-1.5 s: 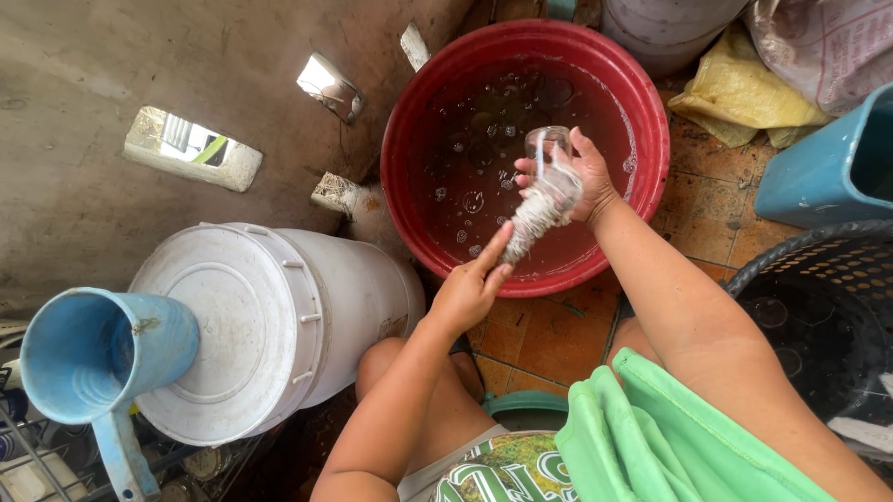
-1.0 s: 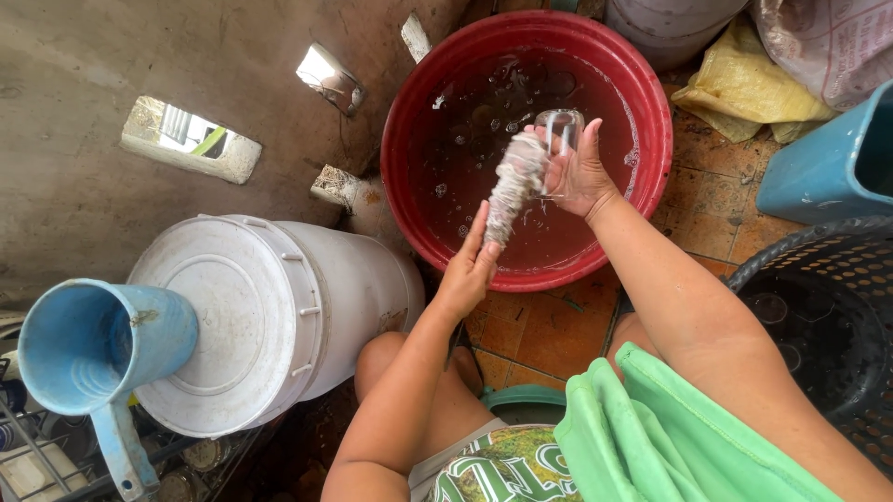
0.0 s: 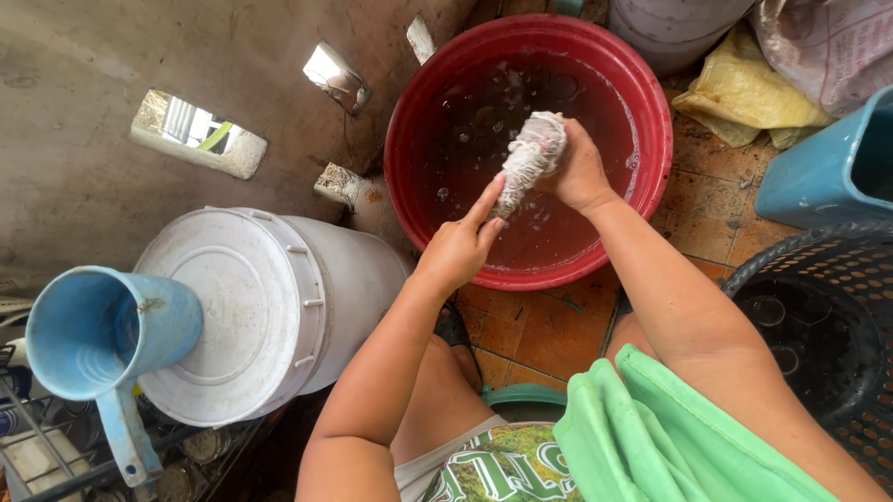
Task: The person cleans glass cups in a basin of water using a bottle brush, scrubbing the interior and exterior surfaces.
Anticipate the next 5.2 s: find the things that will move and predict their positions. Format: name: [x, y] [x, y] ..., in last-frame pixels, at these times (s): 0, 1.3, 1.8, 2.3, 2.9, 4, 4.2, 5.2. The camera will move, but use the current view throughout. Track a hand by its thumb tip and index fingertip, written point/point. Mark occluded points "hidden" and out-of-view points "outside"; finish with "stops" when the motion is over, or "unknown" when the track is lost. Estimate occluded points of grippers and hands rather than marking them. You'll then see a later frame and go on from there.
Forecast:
white string-wrapped bottle brush: [520, 173] [494, 154] [506, 148] [506, 159] [442, 138] [388, 133] [397, 134] [468, 154]
clear glass cup: [548, 145] [563, 153] [550, 160] [554, 161] [583, 170] [509, 151] [508, 157] [541, 165]
left hand: [495, 228]/[498, 181] [491, 194]/[477, 152] [502, 199]/[488, 153] [497, 211]/[488, 163] [442, 181]/[426, 145] [396, 176]/[370, 144] [405, 182]/[378, 147] [458, 201]/[448, 160]
right hand: [526, 177]/[543, 128] [602, 117]/[555, 126] [575, 125]/[537, 134] [582, 129]/[535, 129] [577, 149]/[599, 153] [509, 177]/[528, 131] [512, 187]/[539, 136] [545, 163]/[538, 115]

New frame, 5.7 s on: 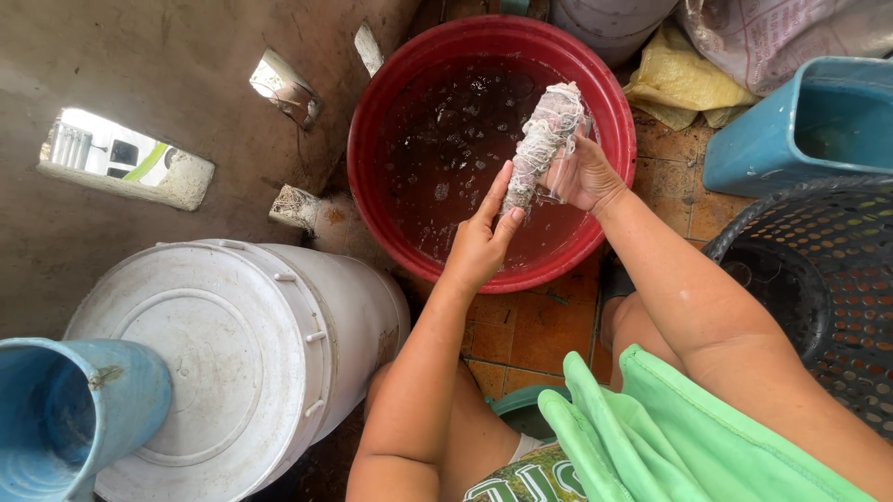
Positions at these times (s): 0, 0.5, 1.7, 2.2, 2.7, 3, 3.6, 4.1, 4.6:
white string-wrapped bottle brush: [532, 160] [517, 149] [531, 164] [497, 152] [488, 136] [495, 152] [529, 162] [481, 150] [431, 167]
clear glass cup: [565, 158] [555, 163] [577, 138] [587, 131] [634, 124] [876, 285] [804, 367] hidden hidden
left hand: [519, 206]/[499, 157] [516, 200]/[496, 152] [518, 213]/[506, 168] [493, 198]/[476, 159] [495, 181]/[463, 149] [502, 180]/[471, 157] [537, 185]/[502, 166] [496, 184]/[457, 165] [428, 202]/[416, 178]
right hand: [562, 137]/[539, 115] [575, 136]/[539, 135] [588, 111]/[565, 110] [631, 104]/[572, 117] [621, 142]/[668, 95] [871, 280]/outside [795, 375]/[828, 368] [805, 352]/[855, 334] [645, 132]/[670, 90]

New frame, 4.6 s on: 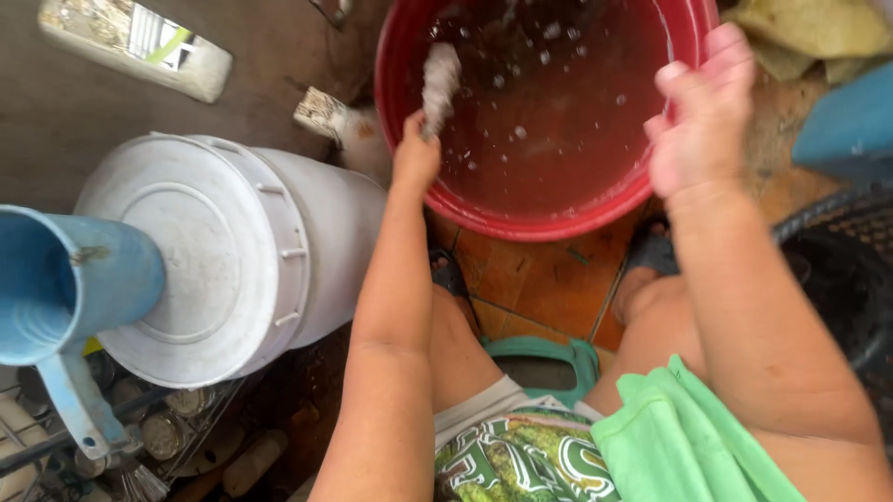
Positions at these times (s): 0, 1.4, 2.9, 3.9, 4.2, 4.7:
white string-wrapped bottle brush: [437, 98] [492, 129] [569, 114] [560, 130] [540, 117] [520, 120]
clear glass cup: hidden hidden [627, 86] [596, 108] [600, 107] [601, 129]
left hand: [427, 137]/[420, 108] [480, 122]/[467, 124] [532, 129]/[534, 124] [522, 149]/[537, 127] [507, 145]/[503, 106] [470, 135]/[487, 117]
right hand: [674, 85]/[722, 29] [702, 19]/[706, 4] [668, 46]/[652, 53] [626, 65]/[629, 67] [629, 69]/[629, 86] [638, 102]/[622, 130]

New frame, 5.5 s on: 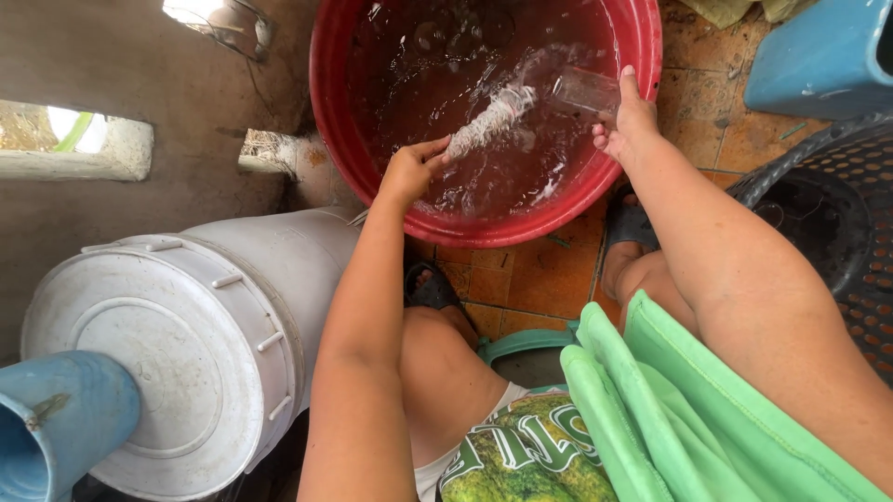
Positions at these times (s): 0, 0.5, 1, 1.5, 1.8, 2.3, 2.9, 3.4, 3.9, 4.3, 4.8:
white string-wrapped bottle brush: [479, 131] [516, 138] [518, 139] [513, 161] [514, 164] [440, 175] [436, 136] [503, 141] [539, 149] [428, 161] [533, 138]
clear glass cup: [587, 92] [554, 123] [550, 120] [556, 122] [552, 125] [558, 140] [530, 92] [565, 101] [584, 84] [555, 98] [595, 85]
left hand: [449, 156]/[450, 141] [471, 168]/[482, 144] [474, 174]/[488, 146] [469, 188]/[485, 164] [470, 189]/[487, 170] [412, 198]/[425, 178] [408, 171]/[411, 150] [476, 201]/[473, 172] [499, 204]/[510, 165] [433, 187]/[431, 167] [492, 192]/[503, 151]
right hand: [628, 64]/[615, 96] [579, 72]/[572, 107] [568, 67]/[563, 95] [576, 72]/[574, 93] [575, 76]/[571, 100] [564, 120]/[587, 118] [553, 70]/[564, 82] [588, 84]/[560, 97] [598, 55]/[583, 80] [578, 76]/[545, 107] [627, 51]/[591, 78]

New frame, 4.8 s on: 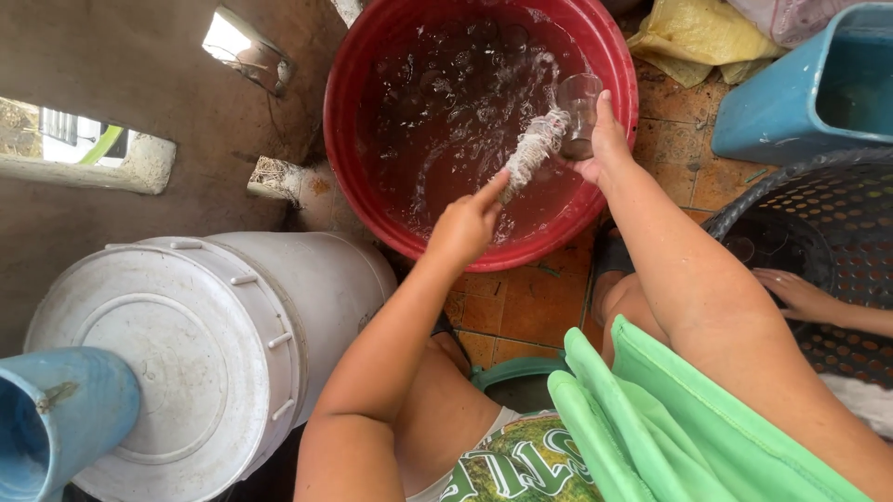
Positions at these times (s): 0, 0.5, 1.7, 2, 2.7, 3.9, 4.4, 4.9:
white string-wrapped bottle brush: [529, 156] [515, 143] [522, 135] [496, 127] [491, 155] [524, 146] [543, 154] [515, 124]
clear glass cup: [580, 116] [561, 128] [564, 118] [563, 113] [580, 127] [565, 99] [575, 98] [557, 109]
left hand: [492, 203]/[501, 168] [482, 207]/[501, 166] [490, 191]/[499, 152] [470, 186]/[472, 147] [450, 202]/[478, 168] [488, 194]/[493, 158] [500, 202]/[513, 168] [483, 186]/[488, 146]
right hand: [607, 87]/[577, 111] [580, 100]/[561, 121] [575, 96]/[548, 113] [580, 80]/[552, 102] [589, 92]/[570, 113] [575, 97]/[560, 93] [591, 73]/[559, 93] [576, 84]/[542, 97]

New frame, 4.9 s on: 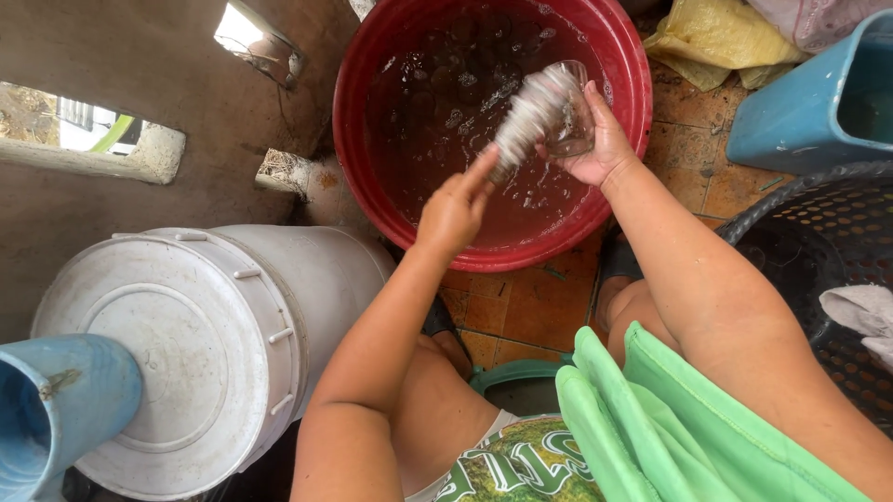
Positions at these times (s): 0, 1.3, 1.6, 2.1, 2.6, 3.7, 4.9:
white string-wrapped bottle brush: [523, 125] [535, 138] [509, 117] [440, 166] [527, 141] [441, 170] [473, 118]
clear glass cup: [567, 110] [570, 109] [543, 125] [543, 122] [572, 114] [536, 123] [545, 117]
left hand: [489, 187]/[495, 147] [496, 202]/[511, 158] [492, 185]/[498, 148] [438, 198]/[440, 173] [498, 194]/[502, 155] [435, 202]/[439, 175] [464, 170]/[459, 133]
right hand: [587, 86]/[552, 98] [580, 83]/[566, 102] [553, 97]/[557, 92] [556, 98]/[539, 118] [602, 84]/[571, 106] [551, 99]/[533, 110] [569, 87]/[529, 111]

